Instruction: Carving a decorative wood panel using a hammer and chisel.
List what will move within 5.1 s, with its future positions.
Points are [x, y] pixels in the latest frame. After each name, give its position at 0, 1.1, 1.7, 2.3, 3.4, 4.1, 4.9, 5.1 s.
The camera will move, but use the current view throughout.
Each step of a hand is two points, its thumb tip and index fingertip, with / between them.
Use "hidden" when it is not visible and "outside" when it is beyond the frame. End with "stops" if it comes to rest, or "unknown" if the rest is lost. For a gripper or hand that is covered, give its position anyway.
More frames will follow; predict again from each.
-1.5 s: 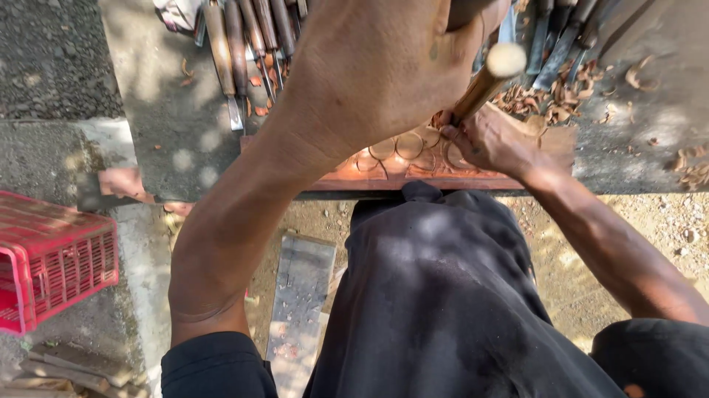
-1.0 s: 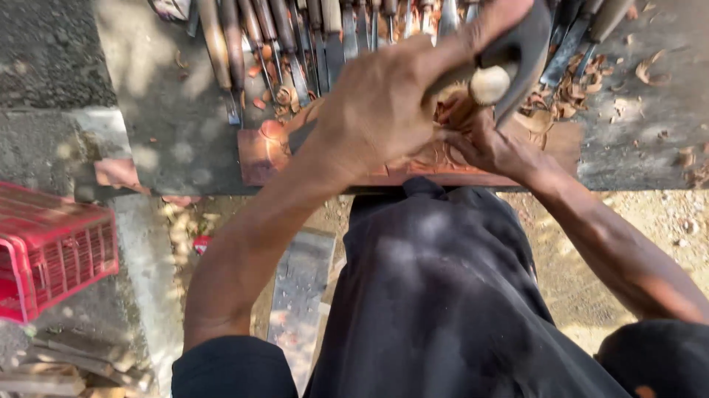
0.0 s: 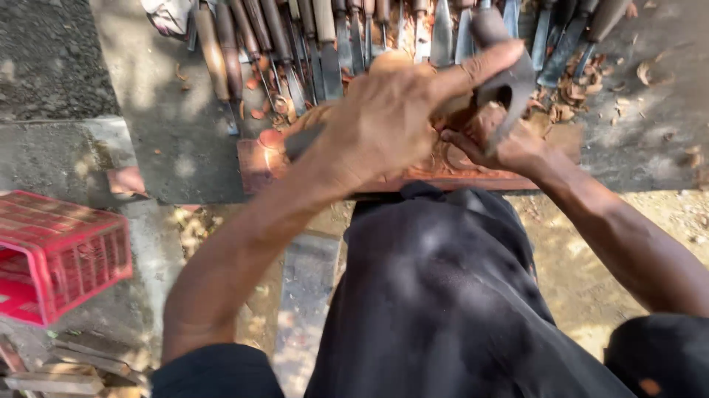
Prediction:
claw hammer with dark handle: [471, 97] [504, 54] [455, 84] [466, 86] [365, 338] [383, 381] [403, 284] [369, 367]
gouge with light wooden handle: hidden [483, 82] [499, 117] hidden [417, 244] [410, 233] [400, 222] [398, 221]
left hand: [436, 81]/[508, 35] [479, 106]/[514, 27] [460, 99]/[472, 13] [481, 106]/[521, 39] [378, 312]/[360, 316] [395, 347]/[382, 356] [412, 285]/[415, 297] [394, 295]/[397, 299]
right hand: [447, 127]/[453, 112] [453, 137]/[452, 128] [451, 130]/[452, 122] [446, 140]/[454, 110] [428, 274]/[424, 240] [416, 257]/[413, 228] [406, 246]/[403, 225] [405, 245]/[400, 222]

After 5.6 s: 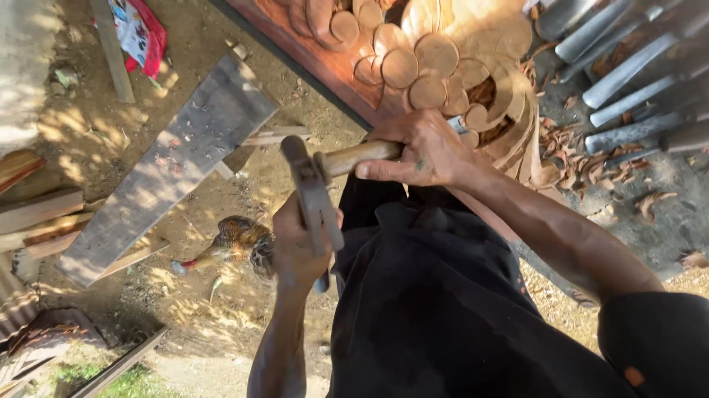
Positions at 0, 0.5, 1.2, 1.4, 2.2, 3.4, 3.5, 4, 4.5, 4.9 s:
claw hammer with dark handle: [314, 208] [306, 219] [271, 235] [302, 209] [315, 169] outside outside hidden outside [685, 175]
gouge with light wooden handle: [379, 151] [459, 197] [379, 154] [376, 150] hidden hidden hidden hidden hidden hidden
gouge with long brown wooden handle: hidden hidden hidden hidden hidden [585, 197] [587, 169] [596, 143] stops
left hand: [328, 209]/[321, 211] [330, 220]/[323, 224] [307, 224]/[296, 227] [328, 213]/[316, 207] [339, 180]/[330, 190] [296, 15]/[324, 1] [326, 21]/[346, 3] unknown
right hand: [357, 174]/[368, 148] [428, 226]/[438, 186] [363, 184]/[377, 152] [365, 172]/[372, 146] [494, 78]/[495, 53] [525, 146]/[543, 140] [536, 132]/[552, 126] [534, 137]/[548, 136] [523, 124]/[525, 131] [550, 113]/[569, 99]

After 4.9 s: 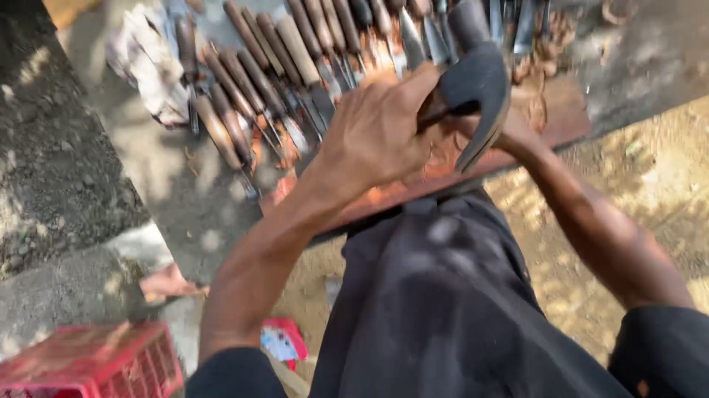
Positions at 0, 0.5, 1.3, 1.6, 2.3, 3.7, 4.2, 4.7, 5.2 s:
claw hammer with dark handle: [454, 97] [409, 61] [374, 128] [336, 179] [331, 203] [325, 206] [324, 204] [358, 119] [393, 129]
gouge with long brown wooden handle: [473, 89] [466, 97] [553, 137] [456, 127] [490, 23] hidden hidden hidden hidden
chisel with dark reddish-brown handle: hidden hidden hidden hidden hidden [497, 64] [460, 113] hidden hidden
left hand: [422, 122]/[418, 95] [384, 79]/[378, 49] [374, 155]/[365, 126] [337, 193]/[330, 171] [338, 210]/[321, 206] [331, 213]/[315, 206] [330, 210]/[316, 195] [363, 122]/[344, 98] [441, 89]/[441, 84]
right hand: [438, 116]/[437, 103] [435, 122]/[428, 120] [521, 135]/[519, 156] [453, 145]/[453, 134] [477, 34]/[491, 5] [482, 46]/[489, 54] [428, 133]/[435, 127] unknown

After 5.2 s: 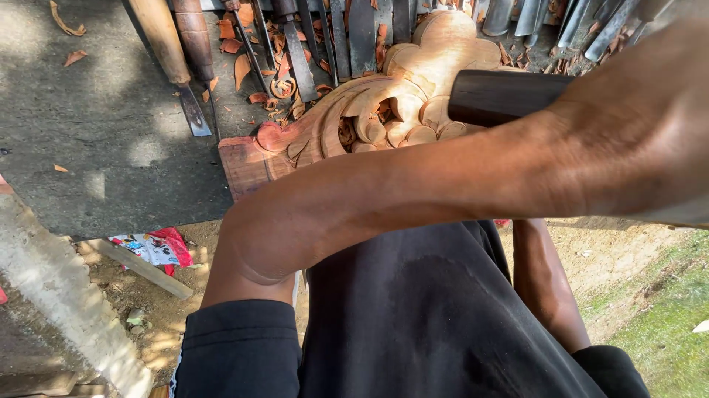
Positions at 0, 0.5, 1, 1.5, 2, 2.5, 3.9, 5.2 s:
claw hammer with dark handle: [526, 99] [522, 90] [516, 62] [518, 71] [510, 70] [505, 76] [479, 71] [491, 87]
left hand: [694, 110]/[699, 102] [698, 119]/[678, 118] [674, 105]/[663, 88] [643, 86]/[646, 70] [648, 90]/[624, 86] [608, 85]/[629, 75] [631, 81]/[620, 71] [600, 101]/[597, 96]
right hand: [529, 133]/[544, 129] [507, 157]/[521, 152] [506, 163]/[520, 157] [496, 163]/[511, 155] [495, 163]/[508, 154] [492, 163]/[506, 152] [483, 165]/[497, 150] [476, 166]/[490, 148]

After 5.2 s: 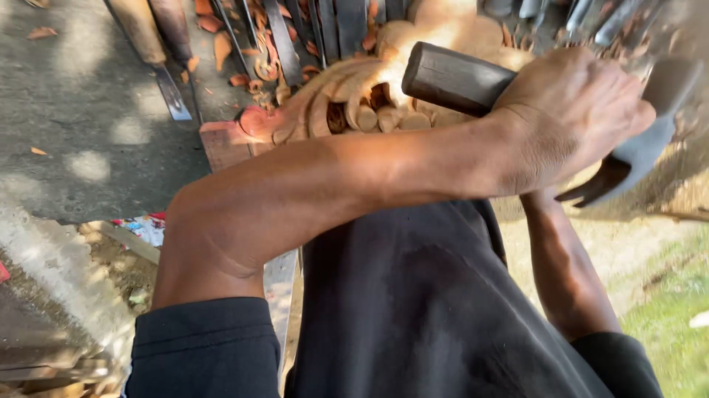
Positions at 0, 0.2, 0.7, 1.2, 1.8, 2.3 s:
claw hammer with dark handle: [510, 94] [490, 74] [510, 98] [520, 87] [529, 86] [670, 118]
left hand: [627, 118]/[624, 113] [665, 77]/[655, 76] [689, 123]/[660, 107] [675, 116]/[668, 110] outside/[700, 100] [687, 99]/outside
right hand: [488, 168]/[503, 150] [485, 168]/[502, 149] [484, 166]/[499, 146] [480, 166]/[495, 144] [517, 132]/[538, 104] [547, 147]/[572, 116]

